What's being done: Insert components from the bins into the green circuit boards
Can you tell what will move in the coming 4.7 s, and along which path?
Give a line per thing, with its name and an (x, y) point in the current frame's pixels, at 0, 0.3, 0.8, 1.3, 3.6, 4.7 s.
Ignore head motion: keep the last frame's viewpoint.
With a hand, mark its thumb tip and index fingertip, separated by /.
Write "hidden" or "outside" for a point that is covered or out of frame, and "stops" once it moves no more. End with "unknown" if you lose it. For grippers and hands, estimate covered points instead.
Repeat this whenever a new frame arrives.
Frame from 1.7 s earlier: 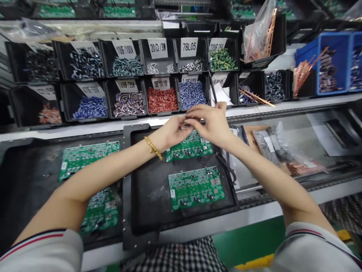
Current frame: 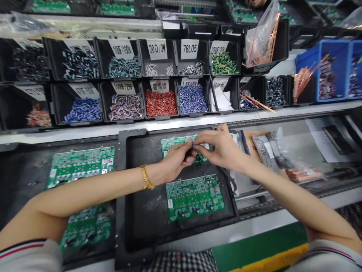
handful of small dark capacitors: (190, 153) (187, 156) (188, 155) (198, 166) hidden hidden
handful of small teal capacitors: hidden hidden hidden hidden (125, 92) (178, 171)
left hand: (193, 139)/(195, 150) (192, 145)/(196, 150) (194, 148)/(198, 152) (200, 163)/(205, 167) (127, 87)/(142, 88) (186, 164)/(190, 164)
right hand: (199, 144)/(196, 148) (206, 131)/(204, 136) (205, 131)/(202, 135) (210, 162)/(205, 163) (216, 174)/(213, 178) (207, 139)/(206, 138)

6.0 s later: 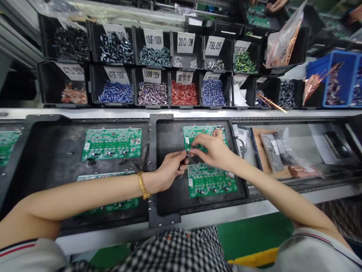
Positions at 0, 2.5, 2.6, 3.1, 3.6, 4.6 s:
black tray with two green circuit boards: (198, 165) (237, 156) (251, 155) (272, 155) stops
black tray with two green circuit boards: (82, 170) (147, 167) (165, 166) (191, 166) stops
left hand: (189, 153)/(192, 158) (84, 183)/(94, 178) (118, 180)/(122, 183) (209, 149)/(211, 159) (201, 148)/(209, 146) (199, 143)/(201, 150)
right hand: (190, 150)/(192, 149) (241, 183)/(241, 183) (253, 177)/(254, 177) (227, 151)/(220, 137) (222, 130)/(219, 130) (218, 130)/(218, 130)

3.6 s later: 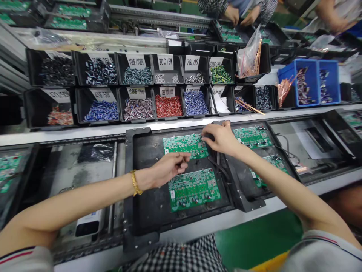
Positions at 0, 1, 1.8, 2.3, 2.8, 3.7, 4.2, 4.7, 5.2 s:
handful of small brown capacitors: hidden hidden hidden hidden (146, 106) (183, 170) (198, 189) (199, 184) (202, 185)
left hand: (186, 157)/(193, 155) (183, 153)/(186, 160) (167, 167)/(169, 175) (167, 151)/(169, 167) (148, 106)/(149, 106) (184, 154)/(188, 170) (200, 184)/(203, 186) (205, 183)/(204, 188) (208, 175)/(207, 190)
right hand: (204, 139)/(203, 139) (203, 138)/(203, 138) (170, 154)/(169, 155) (174, 173)/(175, 172) (172, 197)/(177, 199) (188, 174)/(190, 176) (210, 174)/(210, 176) (206, 173)/(208, 173) (208, 181)/(207, 180)

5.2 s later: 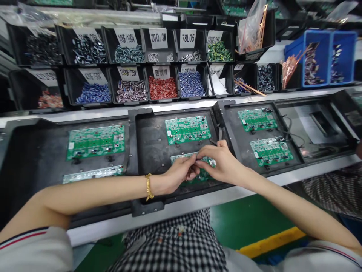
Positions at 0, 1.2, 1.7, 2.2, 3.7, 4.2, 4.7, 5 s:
handful of small brown capacitors: (194, 162) (207, 151) (141, 88) hidden hidden hidden hidden hidden
handful of small black capacitors: hidden hidden hidden hidden hidden hidden (106, 43) (184, 108)
left hand: (200, 153)/(199, 167) (213, 143)/(210, 158) (146, 81)/(143, 85) (152, 71)/(150, 77) unknown
right hand: (200, 159)/(200, 158) (213, 150)/(212, 152) (205, 115)/(204, 117) (204, 115)/(203, 117) (206, 116)/(206, 117) (201, 107)/(202, 109) (195, 79)/(193, 83) (189, 97)/(185, 100)

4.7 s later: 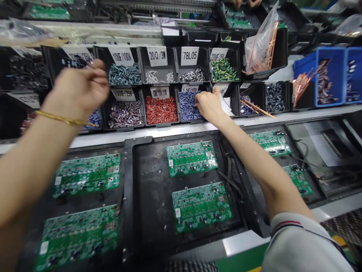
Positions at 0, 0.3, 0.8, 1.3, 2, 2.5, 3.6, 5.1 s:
handful of small black capacitors: (93, 72) (185, 139) (202, 148) (198, 162) (207, 164) (208, 212) (208, 196) (206, 194)
left hand: (116, 81)/(120, 70) (186, 135)/(189, 129) (205, 139)/(208, 138) (200, 151)/(206, 157) (210, 154)/(213, 165) (221, 207)/(214, 218) (217, 193)/(214, 201) (213, 189)/(212, 205)
right hand: (197, 100)/(194, 104) (191, 129)/(185, 130) (214, 138)/(207, 140) (211, 140)/(209, 144) (215, 158)/(211, 160) (224, 184)/(222, 188) (224, 183)/(222, 190) (221, 188)/(215, 190)

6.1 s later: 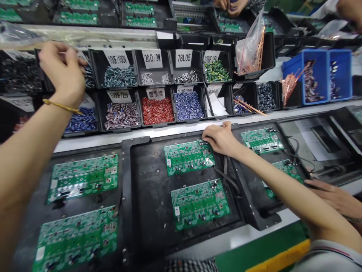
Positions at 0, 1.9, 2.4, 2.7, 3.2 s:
handful of small dark green capacitors: hidden (139, 80) (203, 169) (199, 165) (199, 162)
right hand: (207, 137)/(205, 140) (220, 188)/(221, 187) (211, 167)/(207, 167) (214, 144)/(211, 147) (214, 142)/(211, 145)

